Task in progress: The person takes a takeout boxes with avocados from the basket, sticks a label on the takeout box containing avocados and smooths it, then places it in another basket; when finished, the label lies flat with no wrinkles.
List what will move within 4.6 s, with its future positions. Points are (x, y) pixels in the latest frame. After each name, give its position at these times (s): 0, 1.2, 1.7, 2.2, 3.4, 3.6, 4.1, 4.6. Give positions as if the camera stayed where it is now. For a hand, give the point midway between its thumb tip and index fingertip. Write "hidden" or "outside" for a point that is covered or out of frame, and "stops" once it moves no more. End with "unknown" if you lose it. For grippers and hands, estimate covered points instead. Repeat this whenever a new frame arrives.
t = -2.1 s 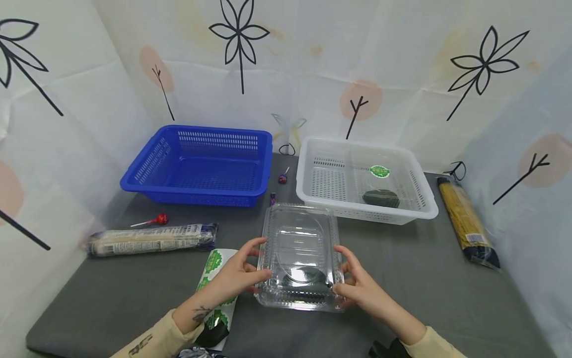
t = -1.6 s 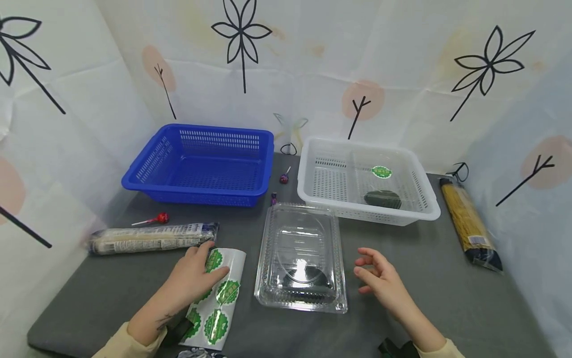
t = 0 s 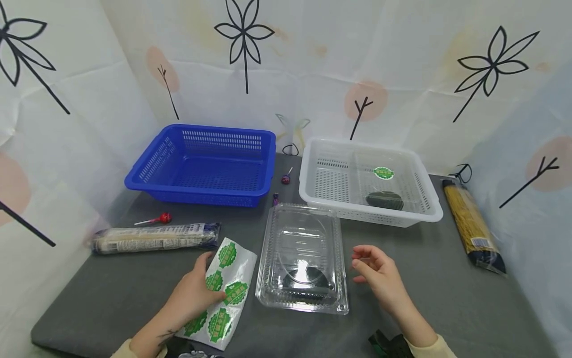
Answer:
white sheet of green stickers: (221, 292) (268, 229) (256, 236) (213, 248) (223, 299) stops
round green label: (235, 293) (286, 228) (282, 233) (306, 219) (305, 231) (300, 239) (303, 229) (306, 244)
left hand: (215, 275) (275, 228) (262, 235) (216, 242) (260, 233) (281, 224) (292, 220) (297, 246)
right hand: (348, 256) (278, 241) (280, 240) (314, 225) (316, 232) (304, 242) (306, 231) (309, 247)

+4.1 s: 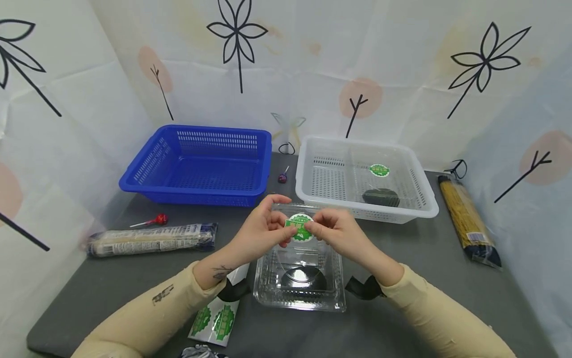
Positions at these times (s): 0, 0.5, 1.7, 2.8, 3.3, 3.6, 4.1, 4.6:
clear takeout box with avocado: (299, 258) (299, 258) (299, 258) (299, 258) (299, 258) (299, 257) (299, 257) (286, 257)
round green label: (299, 228) (303, 242) (301, 239) (302, 240) (302, 240) (303, 240) (303, 240) (289, 238)
left hand: (288, 218) (294, 245) (297, 261) (270, 243) (257, 249) (263, 254) (269, 256) (249, 255)
right hand: (303, 229) (306, 246) (298, 254) (370, 212) (445, 208) (438, 204) (426, 203) (425, 203)

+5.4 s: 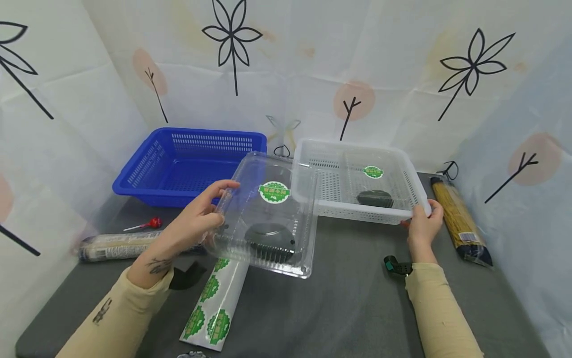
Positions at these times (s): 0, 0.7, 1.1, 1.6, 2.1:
clear takeout box with avocado: (265, 214) (310, 159) (322, 161) (330, 164) (331, 169)
round green label: (274, 192) (314, 142) (325, 145) (334, 148) (333, 153)
left hand: (225, 203) (279, 151) (294, 148) (306, 149) (313, 159)

